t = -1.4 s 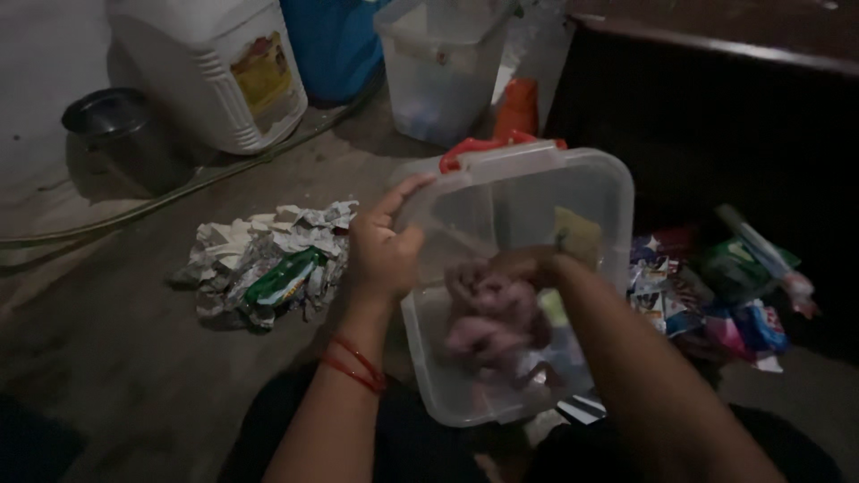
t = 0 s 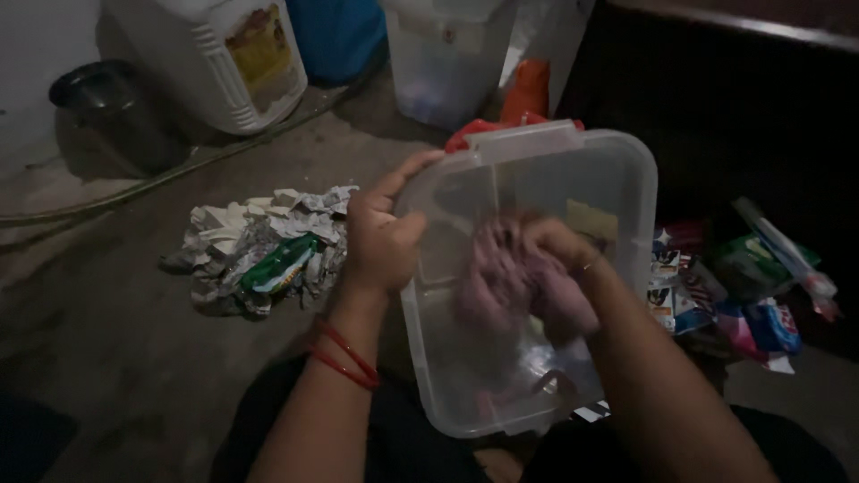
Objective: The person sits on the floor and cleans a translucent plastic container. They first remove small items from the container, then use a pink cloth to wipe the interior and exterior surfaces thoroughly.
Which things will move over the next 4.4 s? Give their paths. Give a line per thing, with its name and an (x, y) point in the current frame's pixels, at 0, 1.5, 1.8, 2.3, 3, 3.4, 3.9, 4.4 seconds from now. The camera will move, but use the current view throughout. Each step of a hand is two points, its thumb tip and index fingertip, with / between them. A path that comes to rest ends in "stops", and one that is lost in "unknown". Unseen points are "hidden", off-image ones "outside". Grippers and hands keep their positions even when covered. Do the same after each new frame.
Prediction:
translucent plastic container with red handles: (528, 275) (530, 260) (527, 260) (535, 282) (531, 274) (522, 253) (516, 236) (518, 233)
pink cloth: (513, 284) (446, 260) (447, 304) (487, 398) (476, 301) (445, 284) (485, 194) (467, 195)
left hand: (416, 219)/(441, 157) (425, 219)/(449, 162) (422, 222)/(444, 165) (429, 226)/(457, 171) (427, 205)/(452, 153) (419, 195)/(441, 137) (417, 164)/(437, 111) (420, 171)/(443, 114)
right hand: (495, 239)/(473, 220) (437, 259)/(437, 256) (432, 289)/(427, 296) (480, 381)/(466, 381) (463, 333)/(488, 308) (426, 298)/(444, 283) (479, 161)/(497, 159) (423, 217)/(419, 183)

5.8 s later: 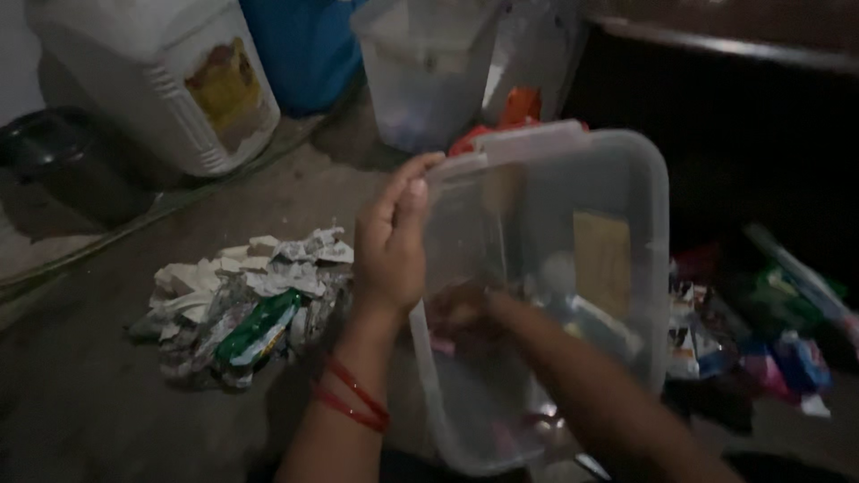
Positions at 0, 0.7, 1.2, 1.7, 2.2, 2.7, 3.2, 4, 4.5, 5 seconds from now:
translucent plastic container with red handles: (540, 288) (537, 287) (540, 280) (540, 279) (531, 281) (540, 285) (532, 293) (563, 330) (556, 315) (554, 317)
pink cloth: (447, 329) (471, 224) (457, 219) (494, 227) (453, 306) (450, 218) (441, 290) (538, 315) (512, 291) (463, 333)
left hand: (416, 185)/(440, 163) (452, 203)/(443, 162) (426, 224)/(441, 161) (424, 222)/(439, 153) (421, 224)/(436, 156) (424, 231)/(443, 162) (423, 226)/(442, 163) (443, 277)/(467, 212) (436, 275)/(456, 206) (442, 278)/(463, 214)
right hand: (433, 329)/(443, 332) (464, 190)/(463, 193) (413, 232)/(405, 195) (471, 241)/(480, 230) (431, 305)/(432, 302) (427, 200)/(432, 174) (429, 311)/(428, 285) (562, 365)/(542, 336) (486, 322)/(486, 303) (433, 360)/(431, 342)

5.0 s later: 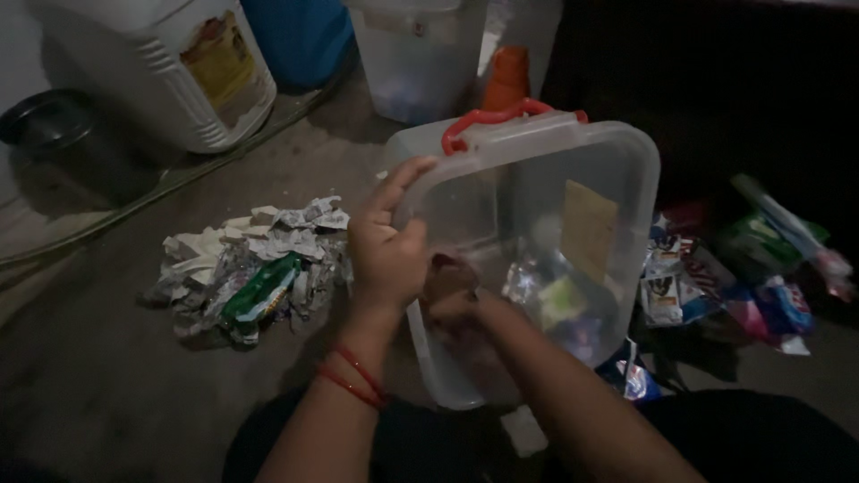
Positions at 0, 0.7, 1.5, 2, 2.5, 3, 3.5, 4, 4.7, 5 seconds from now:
translucent plastic container with red handles: (519, 255) (547, 255) (518, 229) (508, 187) (488, 229) (477, 264) (488, 290) (502, 281) (500, 285) (513, 279)
pink cloth: (451, 288) (553, 276) (544, 341) (483, 306) (438, 372) (499, 314) (489, 336) (462, 297) (496, 228) (422, 232)
left hand: (415, 220)/(432, 156) (466, 205)/(472, 131) (396, 162)/(410, 88) (427, 258)/(393, 216) (348, 224)/(360, 161) (348, 227)/(377, 180) (346, 209)/(374, 179) (374, 210)/(399, 174) (366, 201)/(400, 163) (378, 196)/(403, 158)
right hand: (422, 314)/(421, 298) (576, 291)/(538, 221) (572, 405)/(538, 344) (487, 349)/(497, 303) (471, 416)/(463, 372) (453, 313)/(444, 279) (464, 328)/(463, 312) (445, 316)/(445, 321) (476, 239)/(477, 221) (405, 252)/(402, 223)

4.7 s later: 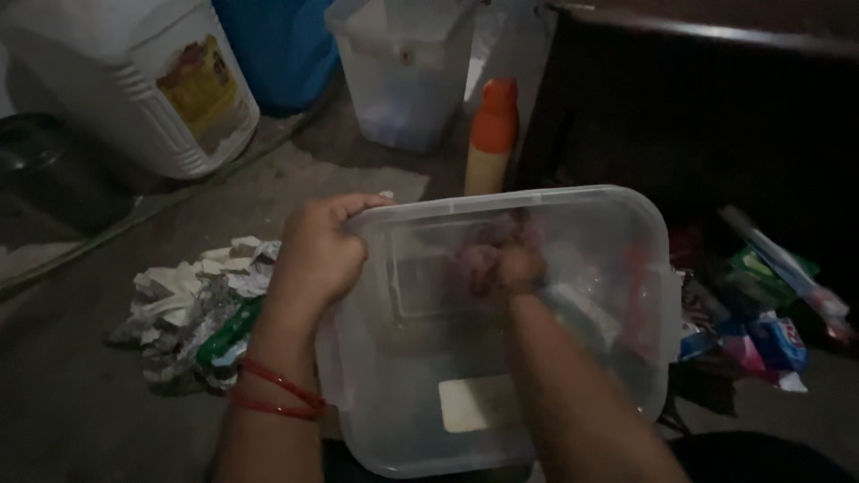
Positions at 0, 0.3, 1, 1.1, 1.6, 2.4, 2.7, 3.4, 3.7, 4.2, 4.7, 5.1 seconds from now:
translucent plastic container with red handles: (497, 329) (509, 322) (503, 308) (503, 312) (504, 305) (510, 303) (509, 304) (509, 312) (510, 309) (516, 310) (512, 309) (513, 317)
pink cloth: (489, 258) (413, 263) (469, 285) (461, 303) (475, 226) (501, 210) (397, 236) (415, 246) (412, 304) (431, 247) (492, 272) (409, 325)
left hand: (355, 244)/(389, 203) (367, 238)/(393, 198) (360, 235)/(385, 195) (359, 235)/(384, 197) (363, 229)/(387, 196) (388, 236)/(396, 208) (372, 229)/(390, 199) (371, 232)/(396, 198) (377, 227)/(398, 203) (371, 224)/(385, 194) (370, 232)/(391, 197) (367, 236)/(384, 202)
right hand: (468, 269)/(469, 250) (396, 284)/(392, 255) (462, 269)/(465, 248) (442, 280)/(442, 265) (515, 218)/(497, 213) (525, 182)/(494, 186) (398, 219)/(390, 214) (401, 254)/(408, 229) (395, 315)/(391, 300) (396, 282)/(394, 248) (482, 273)/(488, 247) (409, 339)/(403, 320)

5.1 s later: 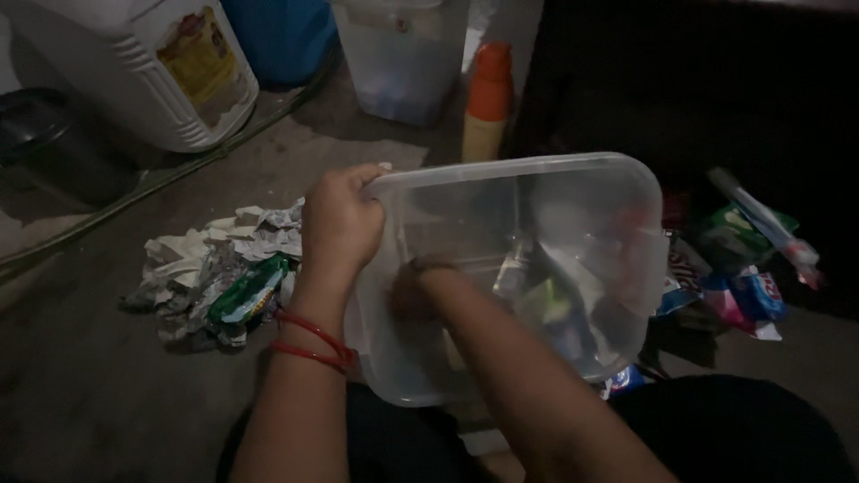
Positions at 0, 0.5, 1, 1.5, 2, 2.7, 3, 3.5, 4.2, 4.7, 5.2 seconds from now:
translucent plastic container with red handles: (505, 275) (491, 231) (471, 196) (492, 225) (478, 274) (481, 258) (490, 274) (481, 262) (469, 249) (471, 245) (505, 237)
pink cloth: (409, 293) (471, 351) (571, 201) (655, 138) (529, 180) (403, 315) (490, 187) (473, 200) (573, 213) (553, 284) (500, 291)
left hand: (365, 199)/(381, 167) (353, 137)/(368, 106) (454, 322)/(457, 299) (462, 203)/(438, 184) (406, 195)/(393, 205) (446, 180)/(378, 208) (460, 183)/(393, 190) (446, 172)/(382, 185) (428, 185)/(371, 197) (411, 175)/(359, 178) (437, 158)/(394, 193)
right hand: (410, 304)/(404, 288) (509, 354)/(479, 323) (597, 207)/(601, 165) (682, 125)/(688, 83) (516, 164)/(523, 153) (397, 359)/(366, 319) (466, 206)/(475, 141) (451, 281)/(462, 189) (544, 210)/(557, 200) (522, 308)/(543, 276) (468, 367)/(468, 287)

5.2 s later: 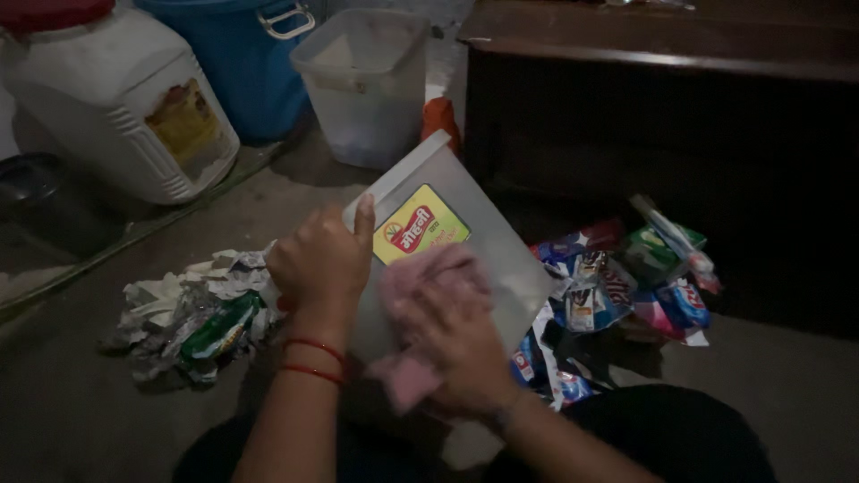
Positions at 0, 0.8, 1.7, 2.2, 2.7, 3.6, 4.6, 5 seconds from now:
translucent plastic container with red handles: (429, 262) (438, 264) (367, 271) (348, 284) (310, 272) (369, 266) (367, 278) (399, 291)
pink cloth: (429, 309) (463, 264) (471, 303) (390, 235) (359, 329) (451, 253) (446, 230) (435, 241)
left hand: (365, 198)/(336, 228) (482, 158)/(459, 179) (369, 159)/(335, 194) (308, 190)/(291, 208) (270, 139)/(238, 174) (346, 127)/(337, 151) (326, 139)/(320, 166) (354, 140)/(351, 183)
right hand: (404, 377)/(400, 305) (418, 310)/(422, 270) (473, 286)/(491, 250) (388, 242)/(369, 196) (375, 353)/(339, 305) (440, 252)/(445, 240) (448, 203)/(436, 199) (404, 255)/(435, 188)

